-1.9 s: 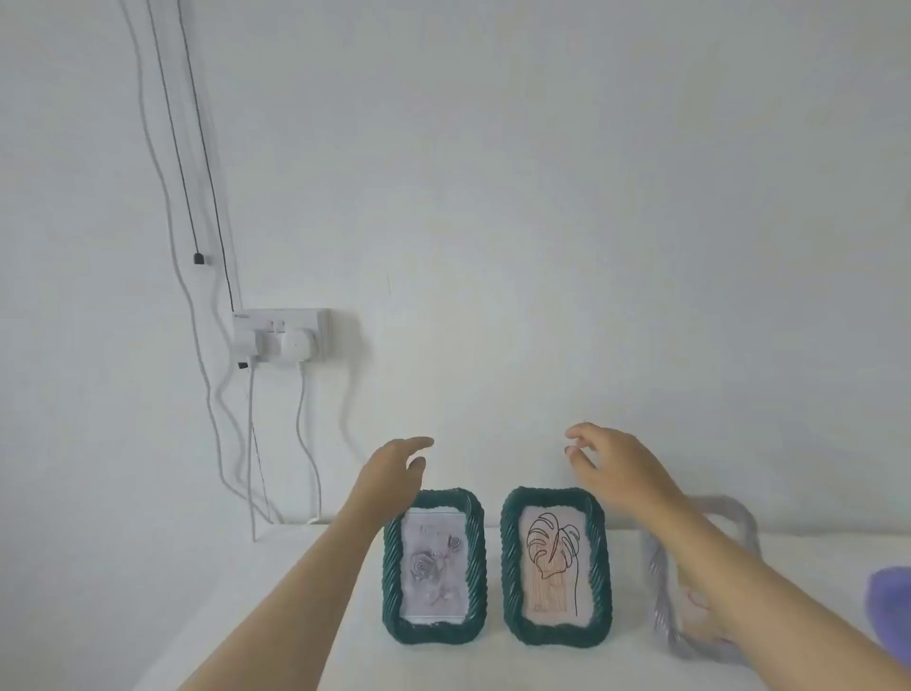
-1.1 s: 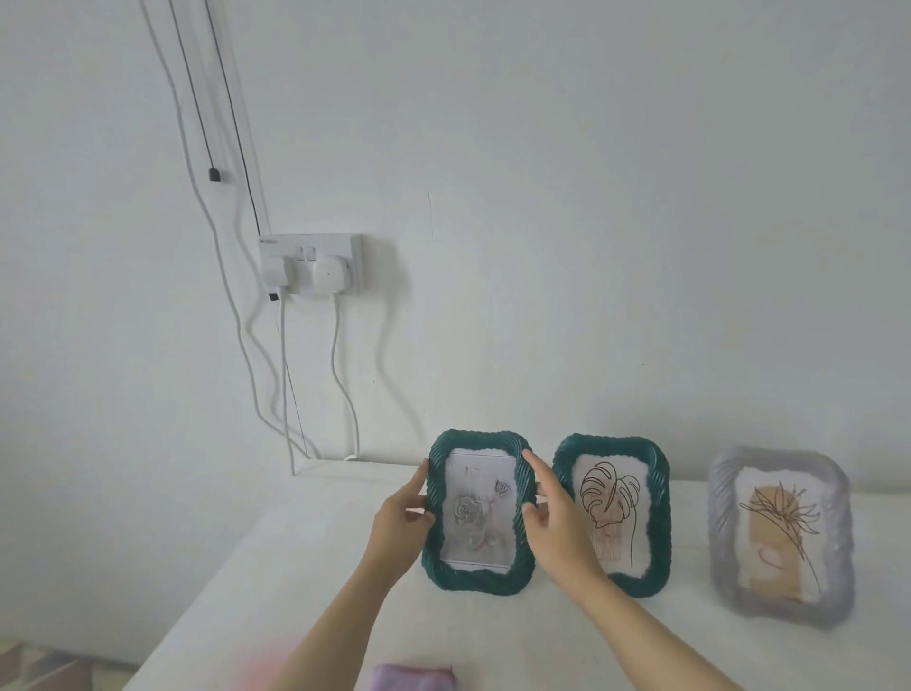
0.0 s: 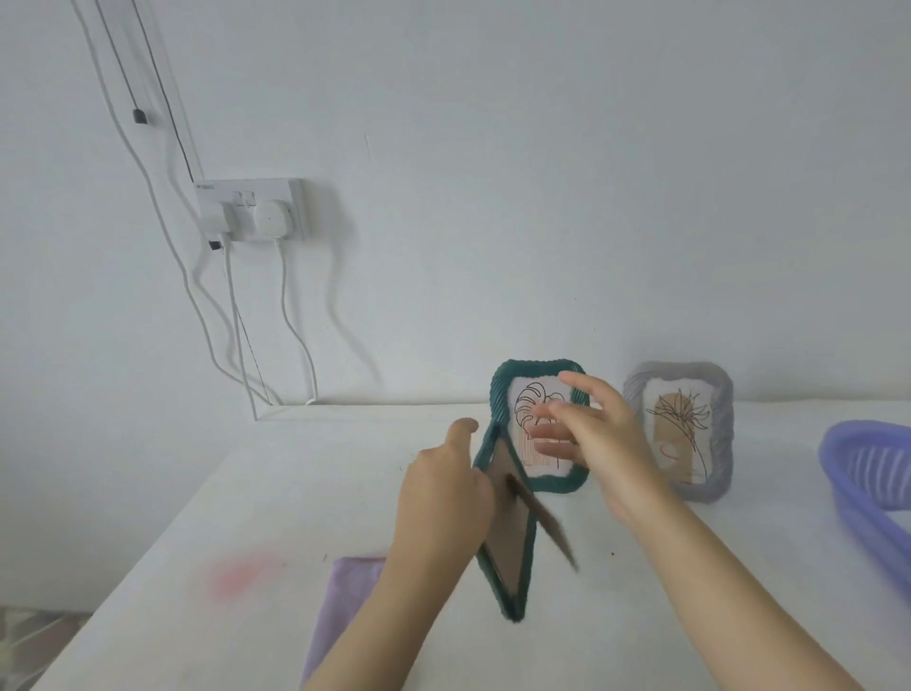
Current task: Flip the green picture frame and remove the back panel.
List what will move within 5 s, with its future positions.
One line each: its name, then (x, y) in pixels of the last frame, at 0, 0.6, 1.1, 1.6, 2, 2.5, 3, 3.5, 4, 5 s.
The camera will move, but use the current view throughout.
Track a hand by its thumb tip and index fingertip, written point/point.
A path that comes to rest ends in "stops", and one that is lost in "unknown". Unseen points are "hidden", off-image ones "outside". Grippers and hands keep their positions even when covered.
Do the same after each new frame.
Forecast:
green picture frame: (504, 521) (552, 568) (585, 638) stops
brown back panel: (508, 521) (554, 568) (589, 643) (597, 646) (593, 644) (604, 648) (605, 650) (603, 650) (604, 654) (601, 643)
left hand: (461, 467)/(474, 417) (475, 565)/(468, 525) (513, 630)/(499, 587) (587, 650)/(533, 555) (591, 650)/(531, 540) outside/(543, 601) outside outside outside/(545, 598) outside/(564, 598)
right hand: (549, 405)/(555, 376) (615, 553)/(627, 505) (641, 605)/(653, 543) (595, 613)/(606, 550) (592, 608)/(596, 537) (629, 677)/(618, 593) outside outside (645, 668)/(631, 605) (639, 666)/(633, 602)

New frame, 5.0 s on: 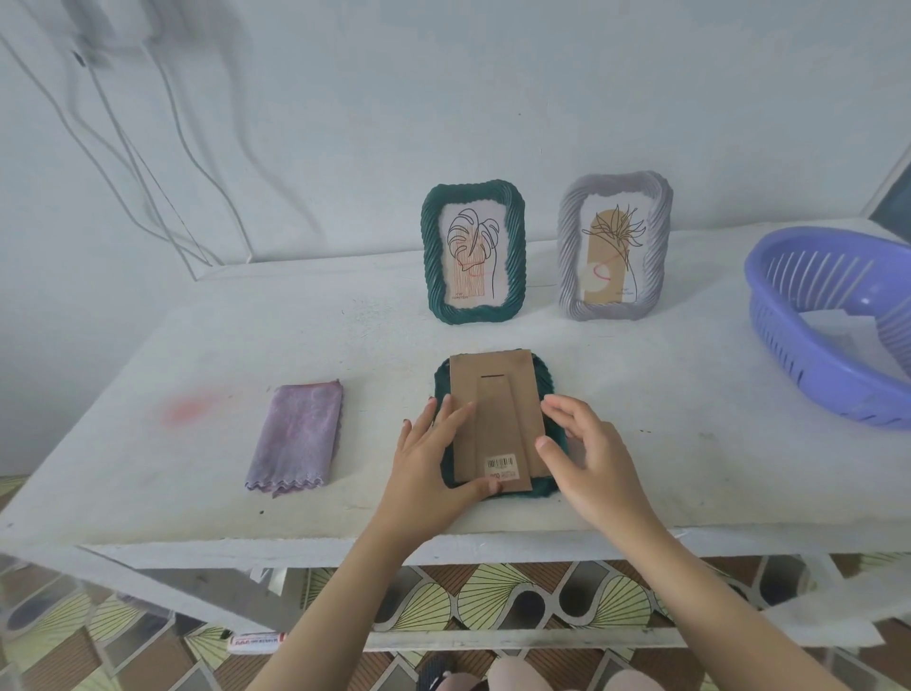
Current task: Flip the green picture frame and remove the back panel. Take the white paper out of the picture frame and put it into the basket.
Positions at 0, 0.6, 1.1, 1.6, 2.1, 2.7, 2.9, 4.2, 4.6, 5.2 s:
brown back panel: (497, 419) (497, 412) (491, 402) (367, 350) (377, 359) stops
white paper with flower print: hidden hidden hidden (491, 418) (491, 418) (497, 405) (495, 408) (505, 411) (557, 382) (650, 372)
left hand: (501, 474)/(476, 394) (499, 477)/(479, 398) (474, 456)/(479, 402) (354, 389)/(357, 344) (353, 383)/(359, 350) (463, 453)/(455, 389) (464, 454)/(457, 387) (486, 493)/(468, 393) (515, 399)/(527, 377) (623, 392)/(641, 365)
right hand: (537, 439)/(539, 393) (539, 428)/(540, 383) (553, 421)/(539, 393) (539, 441)/(530, 414) (526, 433)/(527, 400) (531, 421)/(530, 392) (527, 419)/(532, 387) (544, 422)/(549, 388) (589, 402)/(596, 364) (724, 386)/(711, 363)

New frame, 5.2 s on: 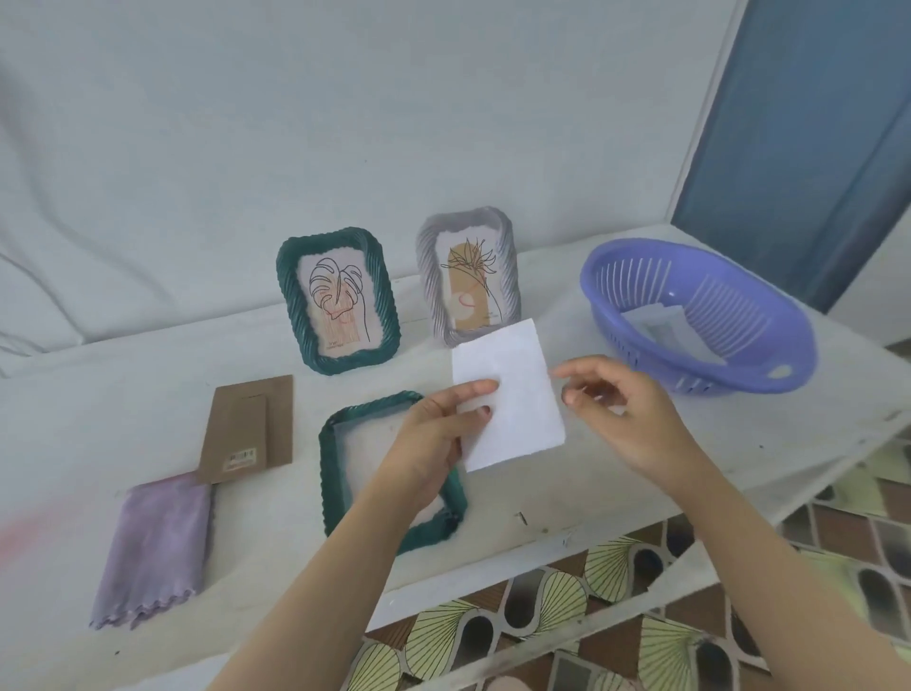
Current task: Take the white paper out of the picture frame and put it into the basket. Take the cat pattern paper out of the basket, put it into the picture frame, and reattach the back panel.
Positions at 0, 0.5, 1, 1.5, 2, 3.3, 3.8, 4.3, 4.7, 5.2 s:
white paper with flower print: (508, 395) (572, 383) (614, 384) (601, 390) stops
cat pattern paper: (672, 333) (672, 333) (672, 333) (672, 333) (666, 346) (470, 412) (394, 458) (388, 474) stops
left hand: (491, 417)/(500, 389) (562, 392)/(553, 354) (613, 391)/(594, 359) (608, 322)/(595, 289) (652, 342)/(633, 309) (440, 402)/(453, 369) (354, 456)/(354, 429) (365, 470)/(338, 438) (358, 462)/(338, 432) (359, 468)/(346, 445)
right hand: (569, 395)/(554, 378) (682, 364)/(651, 346) (692, 355)/(654, 351) (682, 340)/(663, 333) (692, 386)/(687, 330) (510, 419)/(498, 407) (431, 450)/(413, 429) (415, 463)/(405, 421) (411, 459)/(403, 418) (417, 464)/(408, 431)

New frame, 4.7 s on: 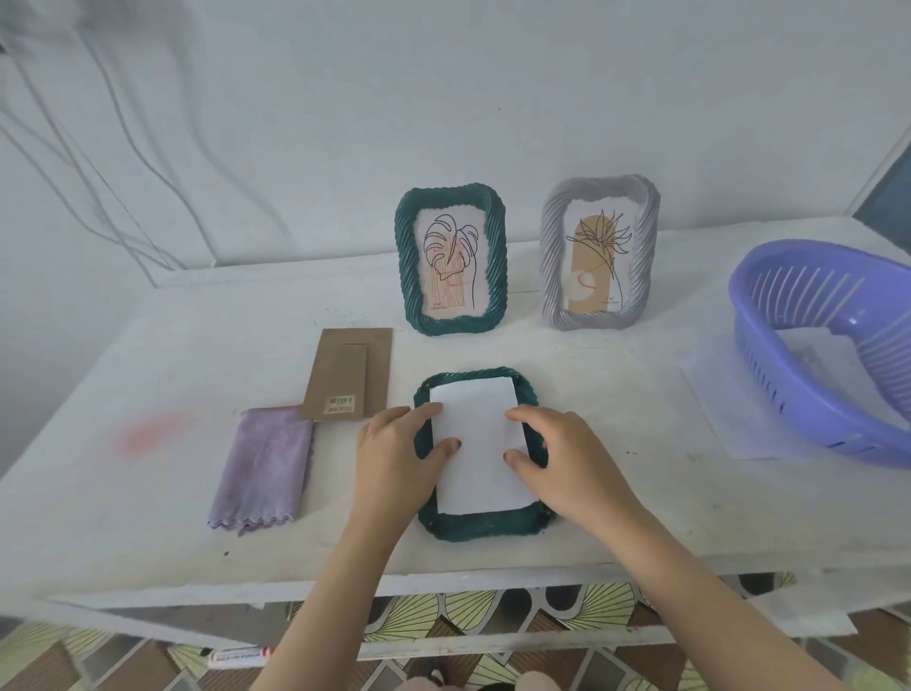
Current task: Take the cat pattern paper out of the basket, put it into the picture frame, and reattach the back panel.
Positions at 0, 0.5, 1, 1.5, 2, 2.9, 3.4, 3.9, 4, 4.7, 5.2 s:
brown back panel: (349, 373) (349, 373) (353, 372) (355, 366) (468, 418) (486, 451) stops
cat pattern paper: (481, 445) (483, 450) (481, 451) (481, 452) (492, 501) hidden hidden hidden hidden hidden hidden
left hand: (453, 433)/(436, 398) (452, 438)/(441, 412) (333, 384)/(327, 352) (340, 380)/(341, 348) (446, 440)/(443, 403) (472, 463)/(452, 420) (472, 475)/(455, 412) (467, 443)/(430, 378) (469, 444)/(427, 371) (469, 441)/(437, 376) (467, 444)/(432, 371)
right hand: (508, 443)/(504, 398) (512, 448)/(507, 412) (510, 452)/(507, 413) (511, 450)/(507, 411) (519, 404)/(518, 372) (520, 439)/(516, 399) (519, 439)/(514, 398) (495, 435)/(505, 386) (492, 439)/(503, 379) (491, 438)/(507, 367) (491, 438)/(505, 367)

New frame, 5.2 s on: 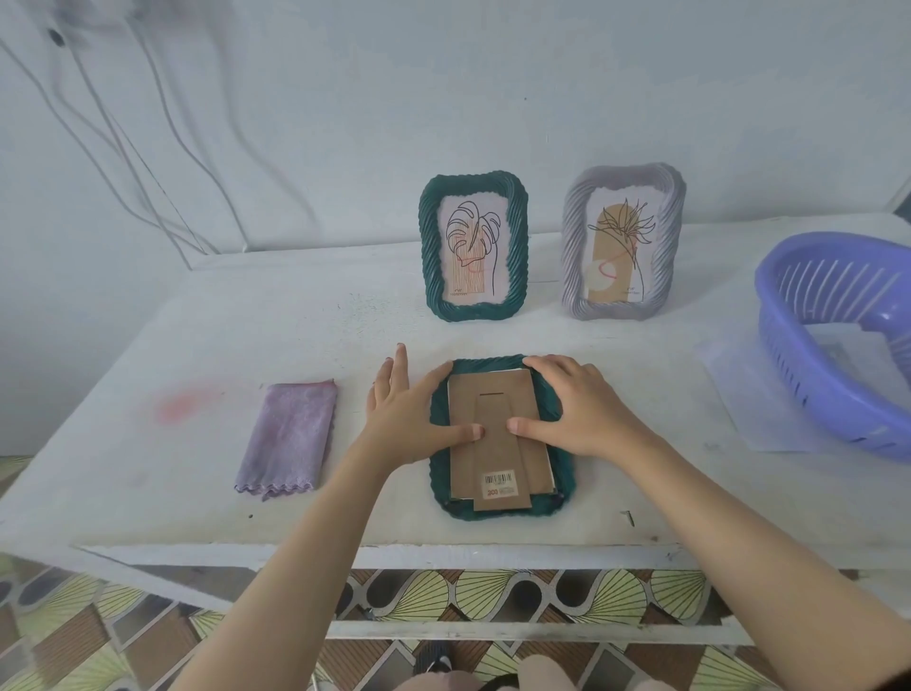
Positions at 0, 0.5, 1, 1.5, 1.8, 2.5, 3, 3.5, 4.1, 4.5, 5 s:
left hand: (482, 424)/(450, 354) (483, 424)/(458, 360) (482, 423)/(463, 358) (469, 492)/(492, 459) (468, 502)/(492, 464) (463, 497)/(486, 457) (464, 475)/(480, 460) (458, 485)/(480, 462) (459, 484)/(481, 462) (459, 483)/(483, 459) (491, 481)/(485, 435)
right hand: (506, 420)/(523, 352) (506, 420)/(523, 352) (512, 421)/(516, 366) (543, 508)/(516, 445) (542, 500)/(516, 460) (544, 483)/(525, 448) (543, 494)/(521, 447) (543, 489)/(515, 445) (544, 485)/(519, 447) (543, 463)/(528, 453) (590, 397)/(578, 373)

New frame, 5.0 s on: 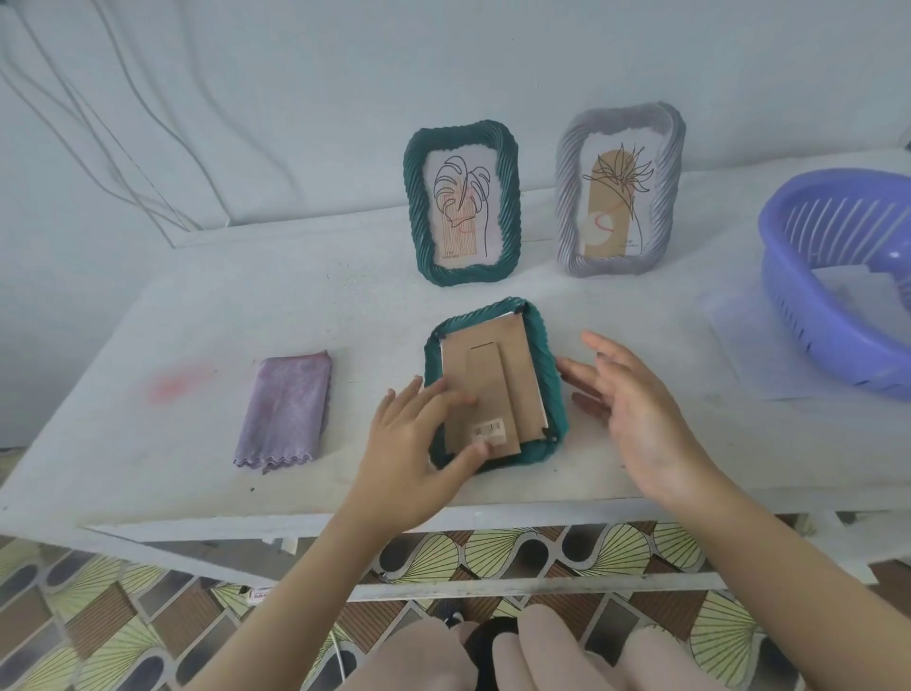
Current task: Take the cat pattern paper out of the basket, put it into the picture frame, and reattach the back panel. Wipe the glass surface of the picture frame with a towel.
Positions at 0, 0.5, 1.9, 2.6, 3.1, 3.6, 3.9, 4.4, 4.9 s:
green picture frame: (495, 386) (463, 324) (491, 390) (487, 389) (485, 390) (481, 390) (481, 385) (478, 386) (489, 390)
brown back panel: (492, 385) (457, 291) hidden hidden hidden hidden hidden hidden hidden
cat pattern paper: hidden hidden (491, 383) (477, 385) (467, 386) (470, 401) (474, 368) (465, 404) (479, 392)
purple towel: (285, 410) (285, 410) (296, 412) (481, 388) (505, 392) (489, 346) (492, 409) (466, 355) (495, 349)
left hand: (488, 441)/(482, 398) (477, 342)/(472, 291) (281, 407)/(282, 355) (473, 369)/(474, 326) (466, 454)/(454, 375) (463, 452)/(447, 371) (461, 452)/(442, 371) (463, 451)/(446, 371) (465, 454)/(448, 375)
right hand: (588, 353)/(575, 330) (555, 350)/(532, 333) (537, 407)/(539, 365) (490, 381)/(510, 307) (530, 382)/(504, 346) (478, 371)/(471, 340) (492, 439)/(470, 420) (460, 381)/(453, 367) (488, 348)/(480, 329)

